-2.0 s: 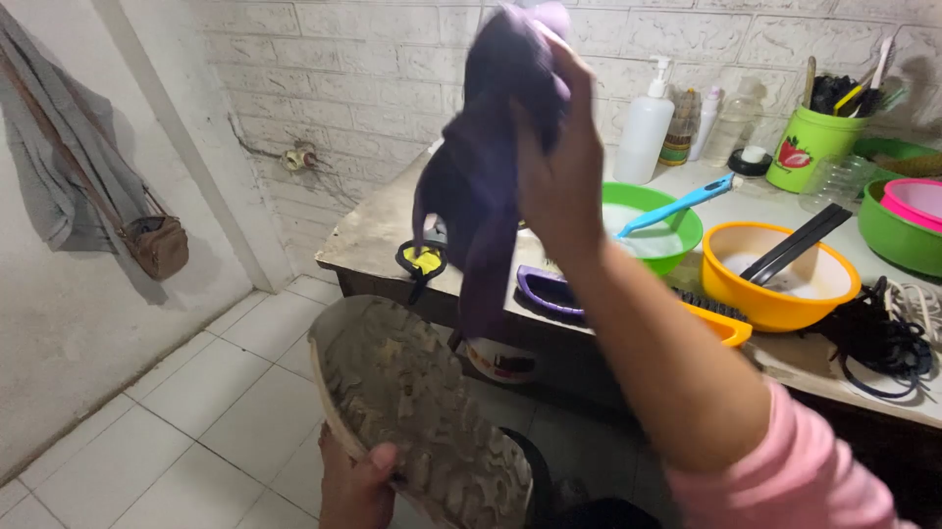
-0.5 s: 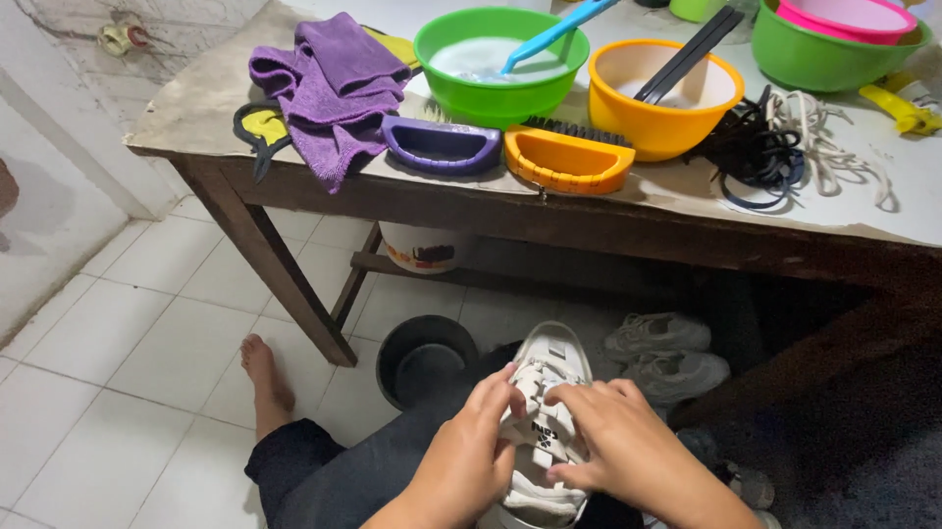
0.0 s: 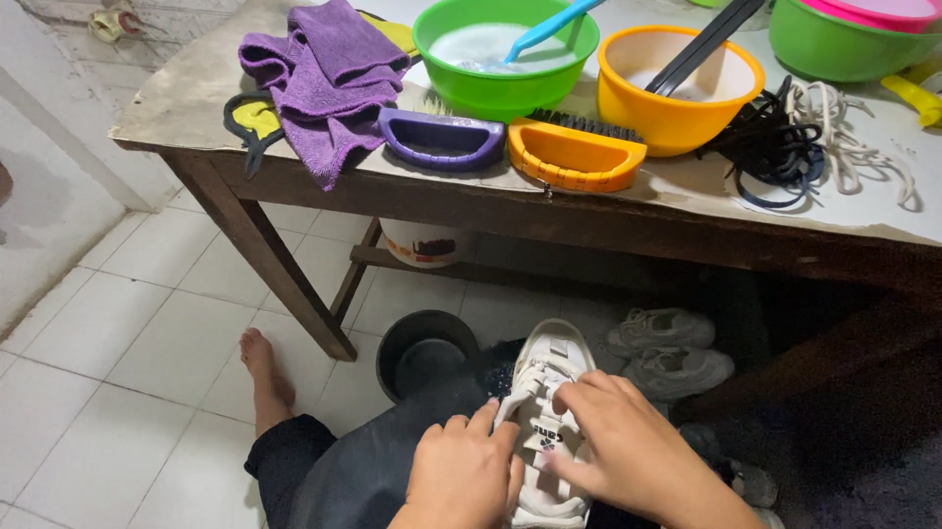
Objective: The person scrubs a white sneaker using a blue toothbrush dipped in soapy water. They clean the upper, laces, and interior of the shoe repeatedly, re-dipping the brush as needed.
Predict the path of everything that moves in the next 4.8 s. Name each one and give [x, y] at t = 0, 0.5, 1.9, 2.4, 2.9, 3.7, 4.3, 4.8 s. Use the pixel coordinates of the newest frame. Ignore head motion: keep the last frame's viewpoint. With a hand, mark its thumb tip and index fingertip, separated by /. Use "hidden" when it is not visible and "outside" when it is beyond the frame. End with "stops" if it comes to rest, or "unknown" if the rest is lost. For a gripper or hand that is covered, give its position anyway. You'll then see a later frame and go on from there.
white sneaker: [549, 426] [560, 419] [505, 360] [527, 334] [530, 357] [523, 346] [516, 356] [511, 371]
blue toothbrush: [553, 25] [553, 25] [553, 25] outside outside [552, 3] outside [627, 349]
left hand: [521, 463]/[509, 432] [519, 456]/[507, 458] [481, 333]/[510, 351] [493, 322]/[497, 303] [498, 357]/[490, 330] [497, 367]/[488, 335] [515, 394]/[463, 330] [542, 456]/[531, 452]
right hand: [548, 465]/[570, 425] [598, 318]/[597, 322] [524, 123]/[506, 107] outside outside outside/[561, 14] outside [754, 385]/[672, 385]

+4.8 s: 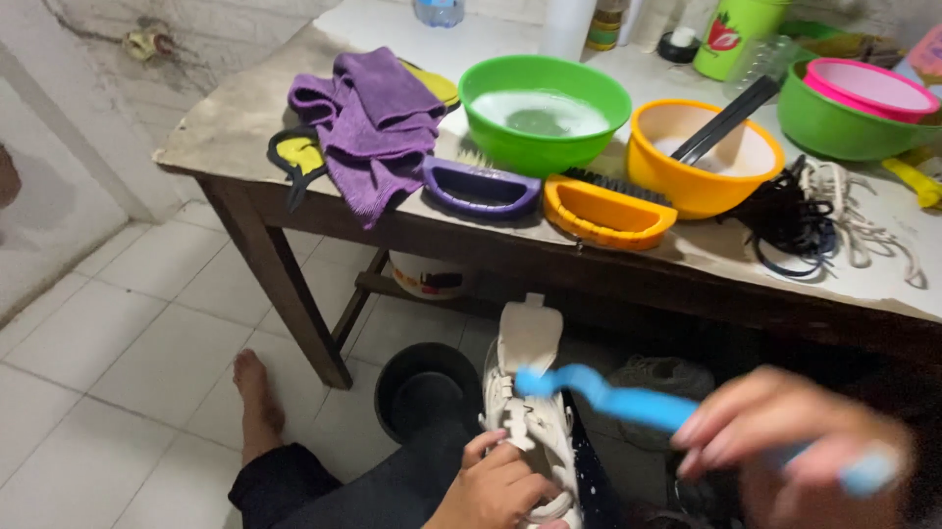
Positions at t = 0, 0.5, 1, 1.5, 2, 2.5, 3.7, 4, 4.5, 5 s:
white sneaker: [530, 419] [550, 418] [553, 423] [544, 429] [538, 425] [532, 429] [524, 429] [524, 426] [594, 406] [574, 381]
blue toothbrush: [670, 414] [583, 472] [592, 476] [588, 495] [586, 484] [589, 481] [578, 466] [574, 477] [767, 125] [652, 45]
left hand: [562, 511]/[547, 504] outside/[573, 528] outside/[570, 522] [579, 525]/[577, 508] [576, 512]/[575, 500] [574, 515]/[573, 499] [568, 515]/[560, 500] [568, 506]/[561, 497] [631, 482]/[608, 464] [616, 440]/[588, 434]
right hand: [805, 465]/[713, 453] [613, 519]/[604, 522] [619, 512]/outside [606, 499]/[594, 511] [606, 499]/[593, 519] [604, 512]/[595, 521] [659, 483]/outside [629, 485]/[594, 516] outside/[885, 173] outside/[729, 24]

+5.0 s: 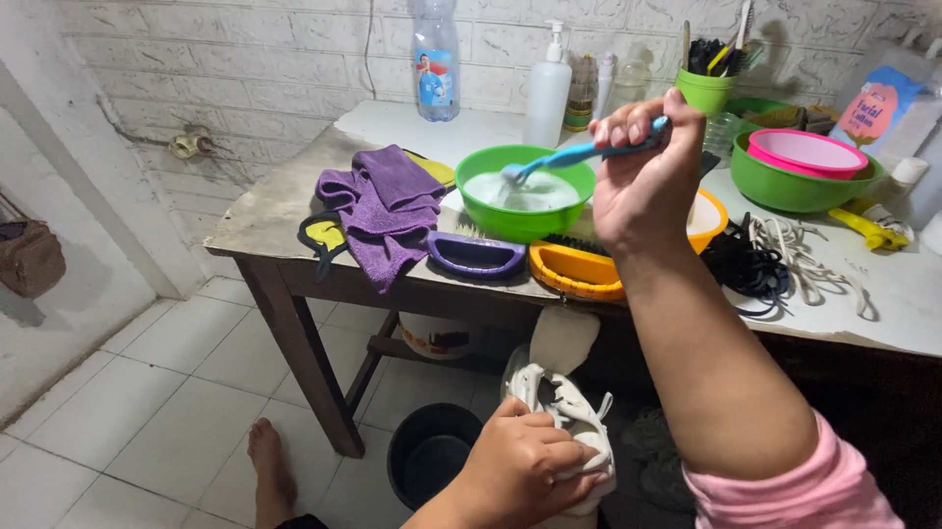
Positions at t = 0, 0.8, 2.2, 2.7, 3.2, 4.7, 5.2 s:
white sneaker: [562, 419] [527, 458] [518, 477] [530, 480] [528, 487] [532, 481] [536, 480]
blue toothbrush: [583, 153] [694, 194] [542, 449] [559, 464] [553, 470] [583, 486] [601, 507]
left hand: [603, 471]/[579, 468] [564, 528]/[563, 512] outside/[557, 519] outside outside outside/[577, 521] outside/[579, 522]
right hand: [654, 103]/[639, 133] [856, 196]/[829, 210] [586, 463]/[585, 507] [617, 497]/outside [621, 492]/outside [594, 492]/outside [610, 502]/[612, 513]

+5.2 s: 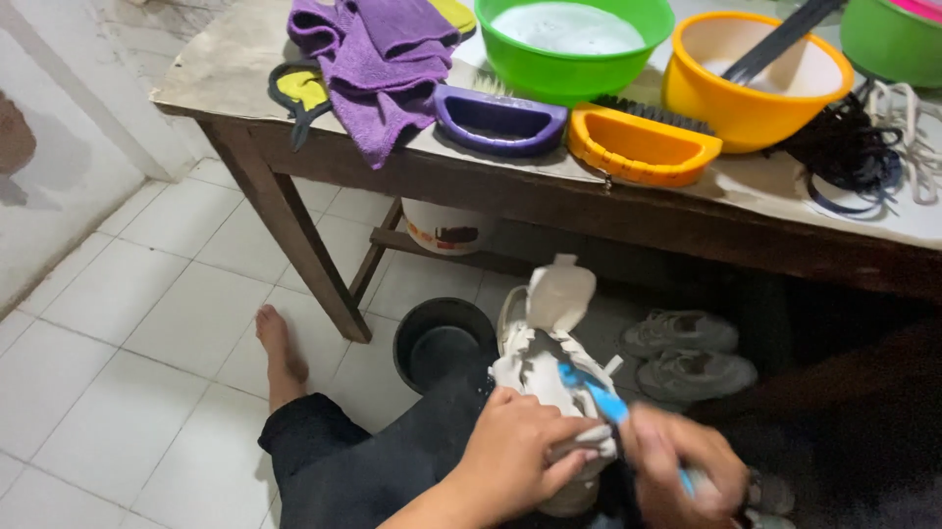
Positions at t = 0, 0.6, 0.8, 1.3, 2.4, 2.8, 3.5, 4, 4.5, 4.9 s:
white sneaker: [552, 386] [546, 392] [545, 387] [541, 388] [547, 391] [550, 394] [538, 382] [536, 378] [535, 377] [536, 386]
blue toothbrush: [624, 419] [612, 400] [624, 405] [617, 408] [598, 388] [620, 412] [573, 379] [580, 371] [574, 368] [583, 419]
left hand: [591, 455]/[597, 430] [583, 458]/[587, 432] [582, 456]/[588, 429] [578, 455]/[579, 431] [590, 452]/[581, 435] [597, 456]/[584, 439] [586, 455]/[579, 435] [585, 450]/[580, 427] [579, 448]/[576, 418] [574, 454]/[572, 423]
right hand: [636, 414]/[635, 425] [634, 403]/[634, 441] [643, 407]/[634, 414] [660, 435]/[622, 427] [617, 398]/[610, 428] [636, 393]/[643, 449] [631, 401]/[626, 442] [626, 379]/[620, 426] [630, 380]/[615, 427] [637, 393]/[621, 464]

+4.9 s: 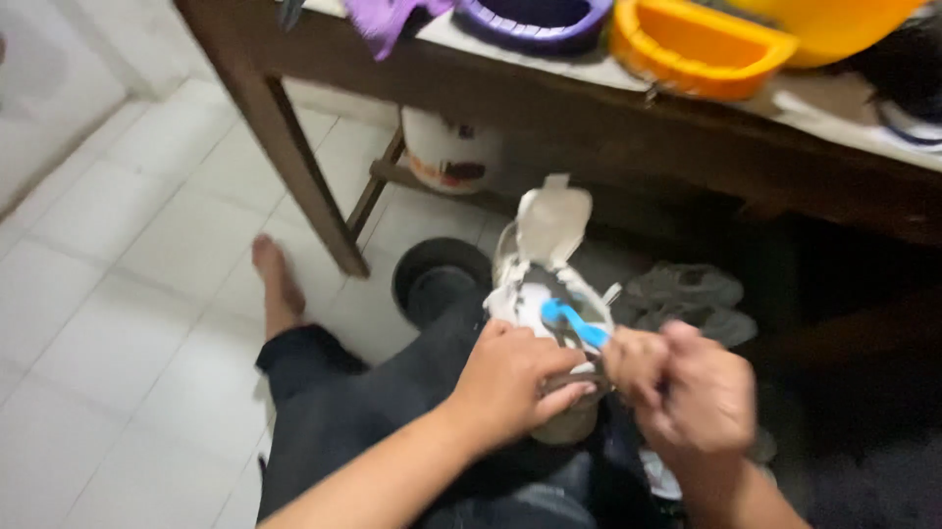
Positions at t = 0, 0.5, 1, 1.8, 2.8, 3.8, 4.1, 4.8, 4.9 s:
blue toothbrush: [606, 342] [606, 323] [590, 305] [609, 313] [599, 299] [603, 297] [589, 296] [616, 325] [588, 295]
left hand: [581, 382]/[582, 352] [588, 380]/[583, 359] [594, 379]/[583, 360] [601, 375]/[587, 359] [602, 378]/[588, 359] [593, 378]/[588, 352] [598, 382]/[591, 355] [586, 381]/[588, 358] [587, 376]/[586, 356]
right hand: [674, 317]/[642, 391] [668, 319]/[662, 385] [642, 321]/[633, 384] [676, 314]/[657, 363] [657, 318]/[637, 352] [652, 299]/[645, 344] [665, 302]/[649, 354] [663, 313]/[663, 359] [660, 298]/[638, 348]

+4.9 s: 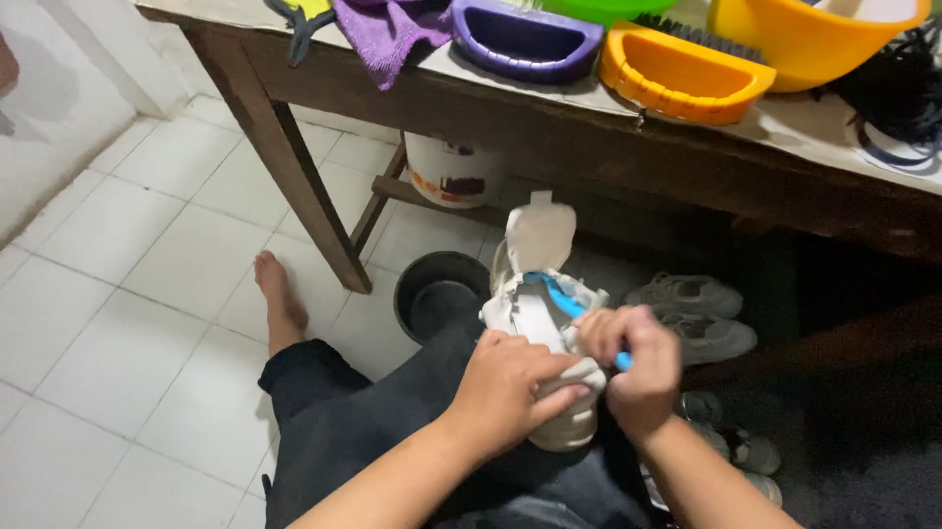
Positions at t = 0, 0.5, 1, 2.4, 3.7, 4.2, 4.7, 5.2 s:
white sneaker: [543, 326] [539, 323] [535, 322] [524, 318] [525, 320] [533, 314] [542, 312] [624, 314]
blue toothbrush: [581, 316] [586, 318] [582, 330] [561, 305] [580, 333] [570, 308] [595, 304] hidden
left hand: [584, 395]/[582, 374] [574, 394]/[574, 370] [568, 395]/[569, 372] [560, 387]/[563, 360] [557, 392]/[558, 370] [575, 394]/[571, 368] [588, 379]/[574, 363] [668, 360]/[638, 350]
right hand: [650, 319]/[631, 367] [648, 305]/[625, 361] [627, 342]/[631, 365] [628, 284]/[617, 344] [634, 289]/[629, 360] [619, 309]/[617, 358] [631, 336]/[645, 355] unknown

